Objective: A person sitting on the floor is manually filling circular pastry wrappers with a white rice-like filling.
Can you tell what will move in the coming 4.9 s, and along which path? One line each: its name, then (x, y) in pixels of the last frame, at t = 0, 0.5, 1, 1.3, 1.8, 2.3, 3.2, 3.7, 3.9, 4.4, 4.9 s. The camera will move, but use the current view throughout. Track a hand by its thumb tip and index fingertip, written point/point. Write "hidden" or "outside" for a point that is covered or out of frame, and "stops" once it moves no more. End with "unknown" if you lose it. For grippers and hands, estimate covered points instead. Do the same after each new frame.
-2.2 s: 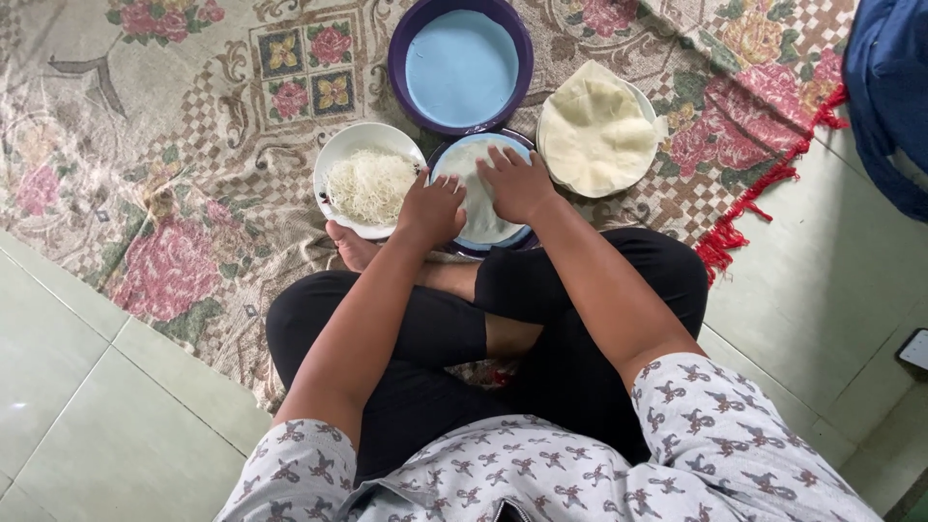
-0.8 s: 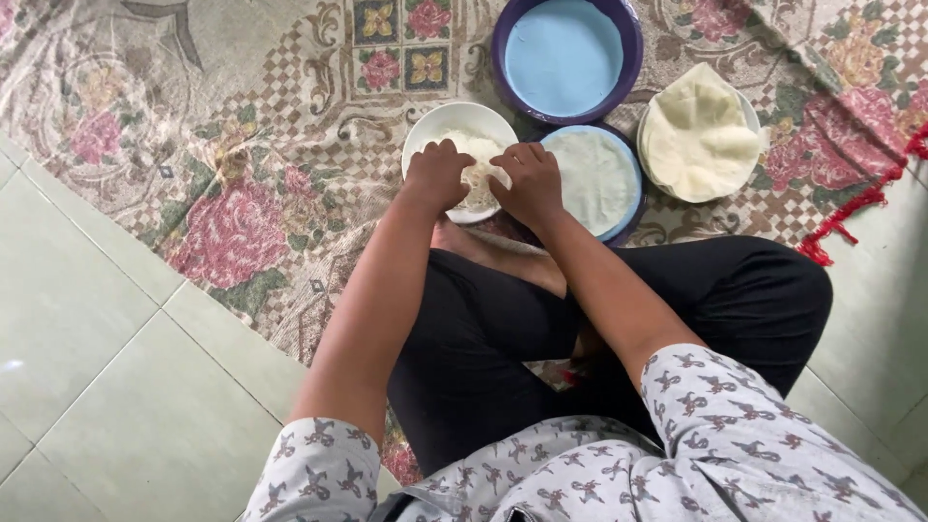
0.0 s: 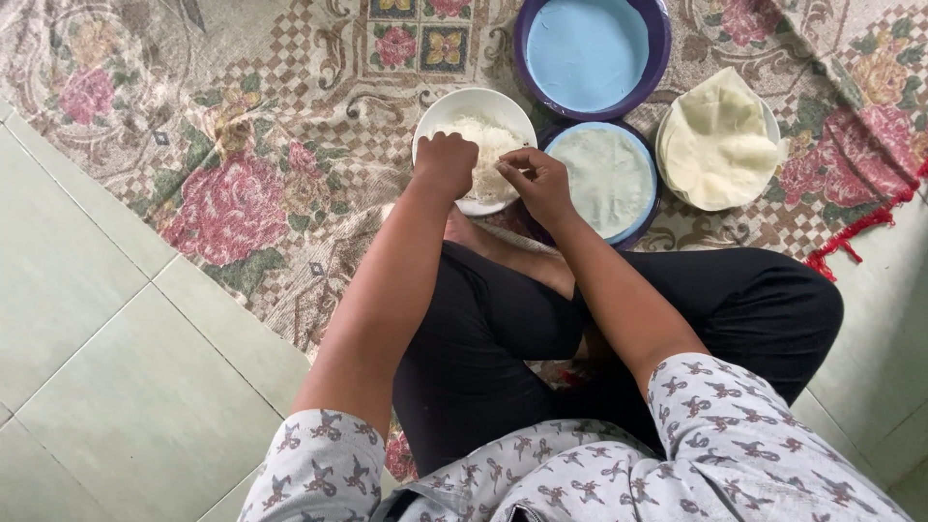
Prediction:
clump of thin white noodles: (489, 160) (483, 157) (474, 147) (481, 137) (483, 128) stops
left hand: (458, 173)/(468, 162) (448, 174)/(460, 137) (446, 166)/(454, 154) (466, 162)/(463, 128) (480, 175)/(465, 135) (452, 144)/(451, 95) (475, 146)/(465, 121) (464, 132)/(463, 96) (466, 126)/(465, 103) (467, 131)/(465, 111) (467, 143)/(472, 111)
right hand: (501, 166)/(502, 160) (492, 172)/(496, 142) (483, 179)/(486, 147) (488, 148)/(491, 131) (495, 131)/(499, 112) (489, 165)/(478, 104) (475, 153)/(480, 100) (486, 161)/(488, 108) (485, 160)/(490, 126) (489, 136)/(495, 119) (485, 135)/(493, 127)

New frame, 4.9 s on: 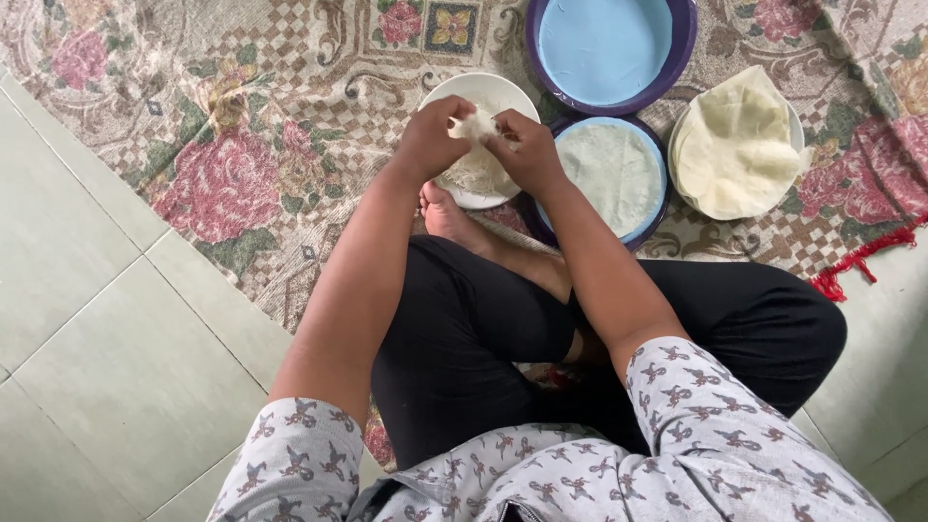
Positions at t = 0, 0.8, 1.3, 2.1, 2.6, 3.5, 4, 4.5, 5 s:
left hand: (465, 145)/(472, 113) (463, 155)/(465, 110) (467, 147)/(465, 134) (462, 146)/(464, 127) (461, 129)/(461, 96) (452, 132)/(467, 92) (468, 136)/(467, 125) (472, 159)/(464, 92) (471, 135)/(472, 124)
right hand: (482, 138)/(491, 130) (498, 146)/(493, 125) (481, 183)/(476, 120) (497, 145)/(482, 108) (499, 150)/(495, 124) (491, 144)/(483, 117) (502, 141)/(492, 97) (501, 128)/(490, 115) (515, 138)/(500, 96)

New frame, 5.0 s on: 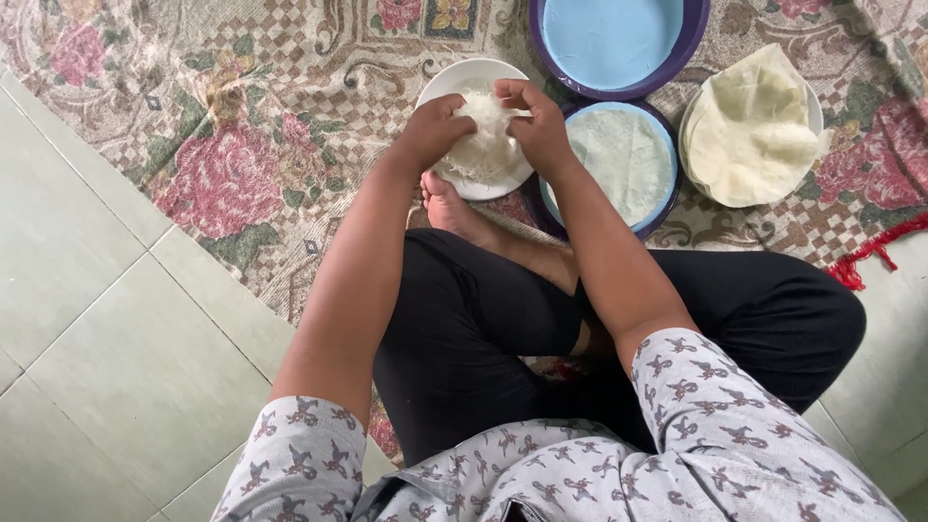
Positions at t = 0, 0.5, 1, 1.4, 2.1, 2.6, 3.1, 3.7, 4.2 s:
left hand: (469, 129)/(470, 118) (460, 160)/(460, 124) (460, 128)/(466, 127) (458, 131)/(459, 104) (467, 130)/(464, 104) (469, 133)/(465, 103) (461, 139)/(456, 116) (457, 126)/(473, 103) (459, 126)/(465, 78)
right hand: (513, 131)/(497, 88) (502, 129)/(492, 101) (500, 142)/(484, 99) (513, 126)/(499, 93) (494, 127)/(491, 94) (508, 131)/(490, 95) (520, 123)/(500, 84) (504, 141)/(486, 90) (505, 121)/(499, 96)

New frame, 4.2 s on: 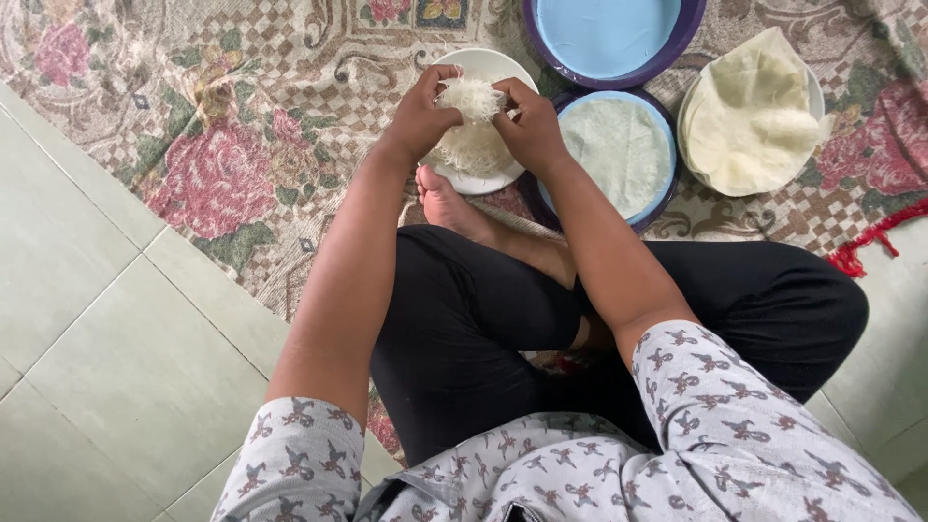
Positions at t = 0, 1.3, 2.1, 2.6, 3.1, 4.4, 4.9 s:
clump of thin white noodles: (470, 101) (468, 125) (470, 135) (472, 133) (471, 134) (472, 146) (472, 153)
left hand: (454, 123)/(459, 73) (465, 133)/(451, 131) (461, 139)/(455, 132) (464, 132)/(452, 139) (459, 136)/(454, 131) (458, 150)/(456, 140) (460, 149)/(461, 137)
right hand: (500, 117)/(493, 91) (478, 127)/(488, 124) (475, 127)/(482, 128) (480, 126)/(483, 125) (479, 128)/(482, 125) (480, 155)/(473, 121) (483, 169)/(469, 126)

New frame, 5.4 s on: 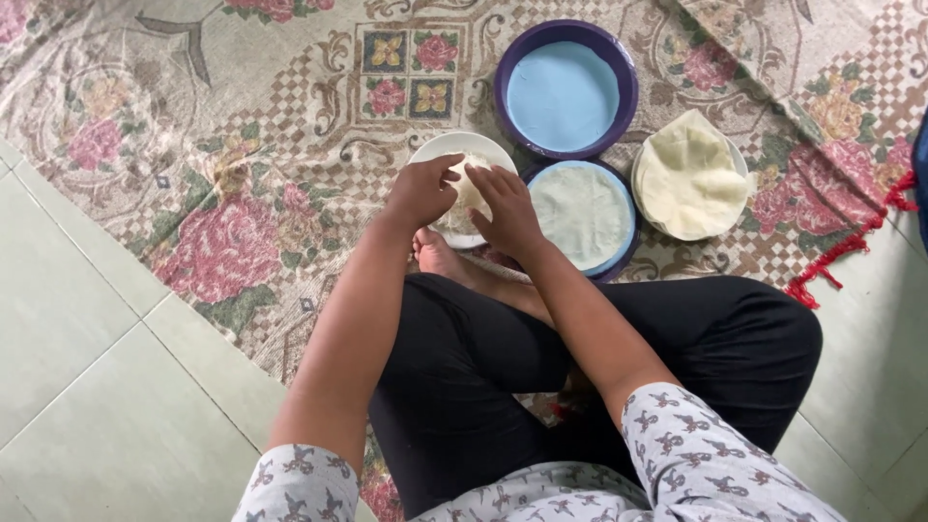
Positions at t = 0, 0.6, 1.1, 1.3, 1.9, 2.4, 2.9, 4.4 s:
clump of thin white noodles: (465, 190) (466, 176) (456, 177) (457, 176) (465, 171) (462, 177) (460, 183) (464, 176)
left hand: (443, 190)/(459, 160) (445, 191)/(464, 148) (433, 184)/(443, 165) (439, 186)/(441, 171) (463, 196)/(453, 184) (445, 195)/(445, 175) (441, 200)/(443, 171) (458, 189)/(455, 180)
right hand: (471, 209)/(465, 168) (463, 208)/(456, 178) (476, 190)/(471, 172) (475, 187)/(479, 169) (471, 189)/(478, 160) (472, 190)/(474, 165) (473, 200)/(467, 175) (463, 203)/(466, 174)

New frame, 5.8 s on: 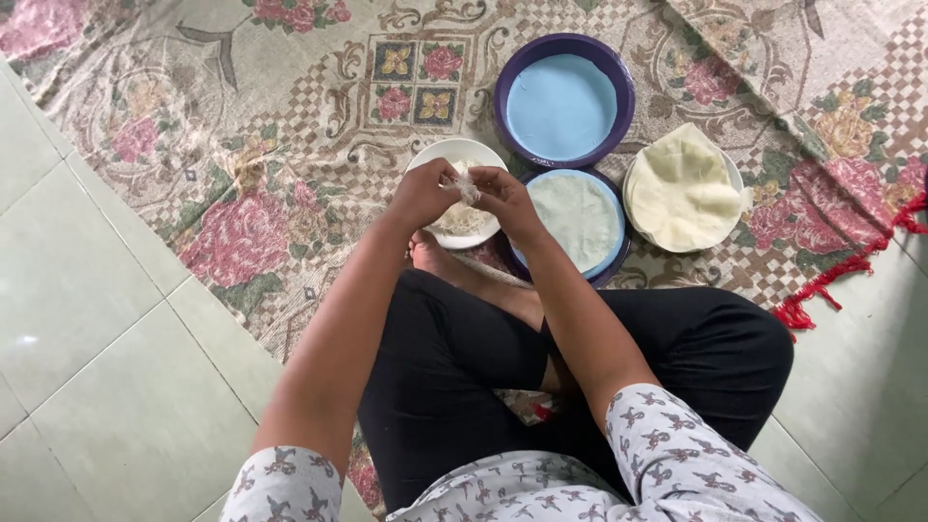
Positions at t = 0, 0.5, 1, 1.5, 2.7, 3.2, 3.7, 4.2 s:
right hand: (470, 197)/(470, 172) (463, 215)/(453, 188) (470, 207)/(464, 175) (477, 208)/(477, 181) (470, 197)/(467, 180) (481, 203)/(466, 177) (481, 199)/(468, 177) (469, 198)/(469, 179)

